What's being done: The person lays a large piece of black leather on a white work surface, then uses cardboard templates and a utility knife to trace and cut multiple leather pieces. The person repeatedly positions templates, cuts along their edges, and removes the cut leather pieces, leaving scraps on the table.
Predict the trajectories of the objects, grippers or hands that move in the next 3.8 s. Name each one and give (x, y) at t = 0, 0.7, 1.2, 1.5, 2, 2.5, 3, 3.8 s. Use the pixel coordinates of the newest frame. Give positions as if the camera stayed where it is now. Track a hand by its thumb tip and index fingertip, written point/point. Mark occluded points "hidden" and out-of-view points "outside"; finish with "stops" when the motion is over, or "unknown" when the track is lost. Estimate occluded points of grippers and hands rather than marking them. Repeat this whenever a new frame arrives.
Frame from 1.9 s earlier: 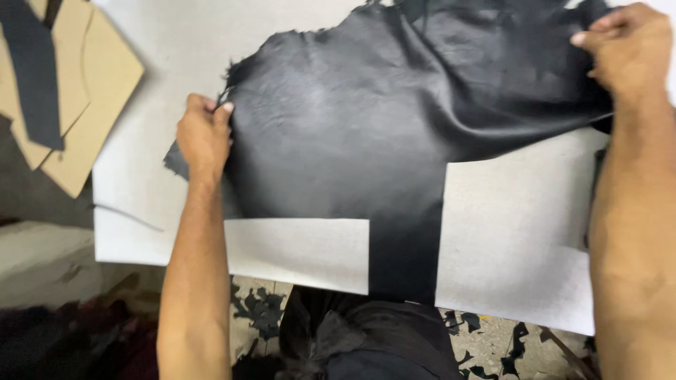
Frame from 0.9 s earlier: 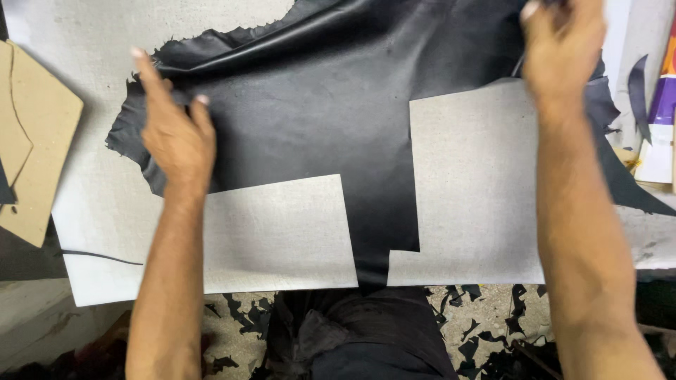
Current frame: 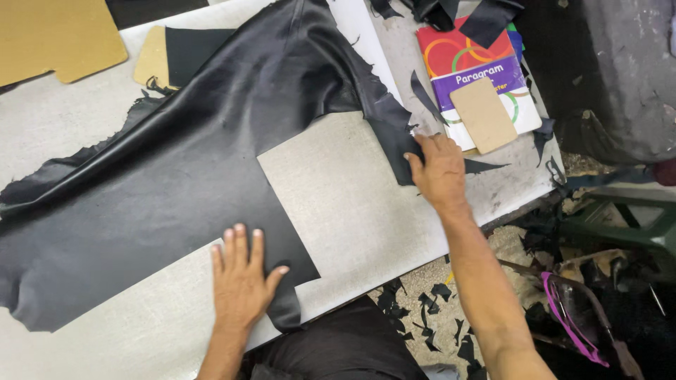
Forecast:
left hand: (288, 265)/(257, 230) (271, 271)/(239, 239) (278, 257)/(244, 229) (165, 268)/(123, 244) outside outside (1, 369)/outside outside
right hand: (410, 154)/(417, 137) (442, 165)/(443, 152) unknown

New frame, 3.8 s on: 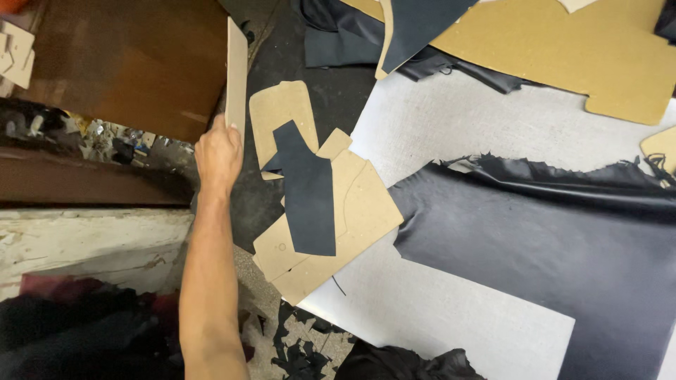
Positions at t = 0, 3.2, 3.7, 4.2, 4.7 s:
small narrow cardboard template with hole: hidden hidden (455, 260) (540, 370) (556, 346)
bunch of long cardboard templates: (236, 79) (375, 220) stops
right hand: (458, 115)/(460, 107) outside outside outside outside/(573, 361)

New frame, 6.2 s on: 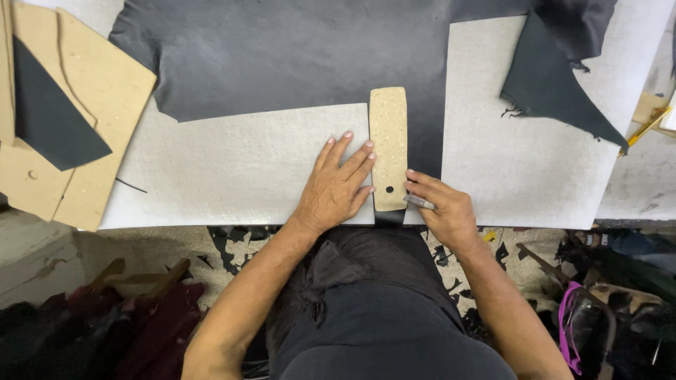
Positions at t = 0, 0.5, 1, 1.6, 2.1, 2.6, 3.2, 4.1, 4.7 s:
metal utility knife: (419, 202) (412, 217) (424, 205) (385, 100) (425, 99) (410, 192) (395, 219) (372, 223) (548, 155)
small narrow cardboard template with hole: (389, 149) (387, 158) (388, 159) (394, 156) (391, 159) (390, 156) (389, 154) (297, 148) (417, 127)
black leather strip: hidden hidden hidden hidden hidden hidden hidden (383, 153) (651, 109)
left hand: (372, 192)/(372, 158) (370, 200)/(371, 166) (374, 196)/(370, 161) (403, 209)/(394, 133) (398, 210)/(396, 134) (391, 208)/(396, 133) (389, 205)/(396, 132) (313, 180)/(278, 149) (406, 126)/(394, 113)
right hand: (412, 201)/(406, 185) (406, 206)/(402, 197) (415, 202)/(416, 181) (409, 101)/(389, 92) (450, 103)/(431, 92) (409, 207)/(414, 194) (418, 231)/(401, 219) (392, 221)/(380, 211) (548, 147)/(548, 135)

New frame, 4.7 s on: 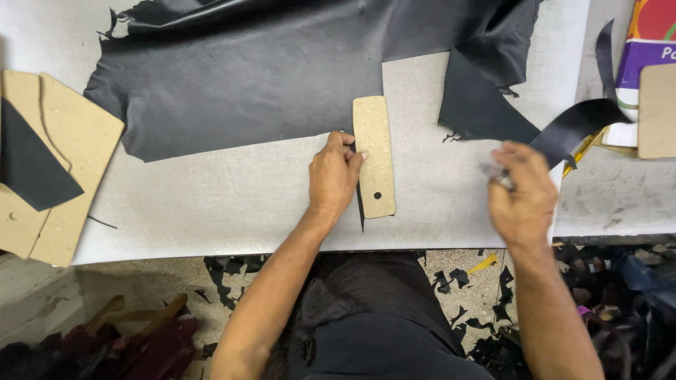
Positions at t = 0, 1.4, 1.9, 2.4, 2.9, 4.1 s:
metal utility knife: (497, 176) (424, 149) (405, 98) (369, 96) (406, 173) (391, 224)
small narrow cardboard template with hole: (374, 156) (373, 153) (373, 153) (375, 155) (378, 164) (380, 169)
black leather strip: (576, 129) (544, 141) stops
left hand: (362, 156)/(351, 145) (377, 195)/(364, 152) (394, 195)/(376, 136) (393, 200)/(374, 128) (390, 114)/(387, 119) (380, 133)/(377, 117)
right hand: (497, 169)/(495, 157) (434, 165)/(431, 143) (427, 106)/(411, 93) (395, 101)/(375, 90) (411, 183)/(411, 168) (404, 243)/(393, 230)

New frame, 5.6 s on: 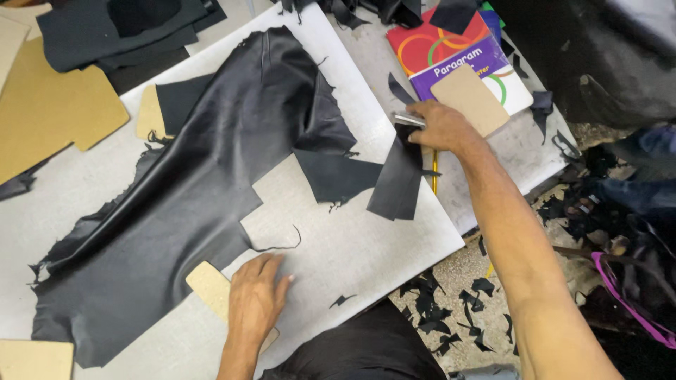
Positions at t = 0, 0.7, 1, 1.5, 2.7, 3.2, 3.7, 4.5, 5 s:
large black leather hide: (217, 179) (217, 179) (217, 179) (217, 179) (217, 179) (231, 180) (237, 183) (259, 206) (292, 188)
metal utility knife: (410, 120) (323, 156) (226, 55) outside hidden (351, 216) (282, 234) (367, 123) (389, 131)
small narrow cardboard template with hole: (224, 299) (224, 299) (224, 299) (224, 299) (354, 268) (493, 205) (493, 205) (493, 205) hidden
black leather strip: (389, 182) (260, 138) (206, 119) outside hidden hidden hidden hidden hidden
black leather strip: (401, 172) (284, 141) (218, 124) outside hidden hidden hidden hidden hidden
left hand: (288, 278)/(275, 258) (293, 238)/(244, 206) (228, 160)/(226, 145) (70, 77)/(53, 70) (270, 317)/(262, 298) (127, 325)/(120, 343) (107, 328)/(92, 318) (174, 339)/(137, 341) (274, 239)/(238, 214)
right hand: (415, 139)/(413, 110) (338, 148)/(322, 138) (212, 71)/(213, 67) outside (381, 247)/(382, 252) (343, 220)/(349, 213) (283, 238)/(294, 230) (357, 140)/(377, 126) (481, 116)/(492, 113)

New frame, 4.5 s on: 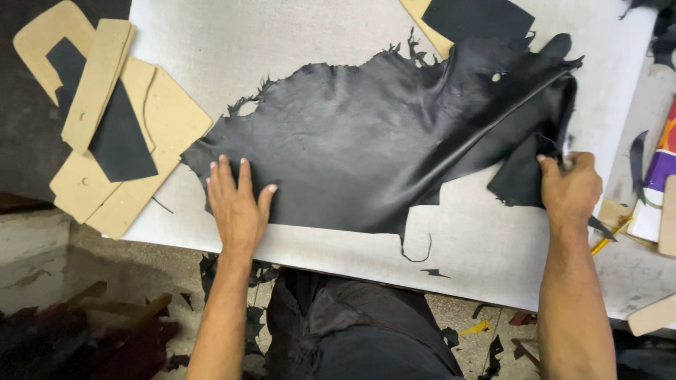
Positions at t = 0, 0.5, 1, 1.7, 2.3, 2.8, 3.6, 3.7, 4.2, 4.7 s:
large black leather hide: (396, 137) (418, 143) (421, 149) (437, 133) (430, 136) stops
metal utility knife: (567, 151) (579, 174) (591, 198) (437, 216) (453, 211) (438, 217) (353, 239) (356, 247) (371, 244) (363, 243)
large notched cardboard template: (164, 142) (164, 142) (164, 142) (164, 142) (167, 131) (158, 106) (292, 187) (293, 192) (301, 191) (290, 191)
left hand: (269, 185)/(241, 162) (411, 178)/(400, 132) (507, 240)/(520, 193) (251, 171)/(231, 139) (160, 206)/(148, 174) (85, 157)/(97, 142) (219, 219)/(227, 202) (209, 222)/(214, 206) (208, 216)/(218, 200) (208, 218)/(209, 204)
right hand: (543, 158)/(570, 160) (662, 229)/(673, 235) (581, 215)/(589, 212) (437, 218)/(440, 218) (451, 221)/(454, 219) (437, 218)/(441, 219) (356, 239)/(360, 222) (359, 241)/(363, 227) (373, 237)/(373, 223) (361, 234)/(361, 223)

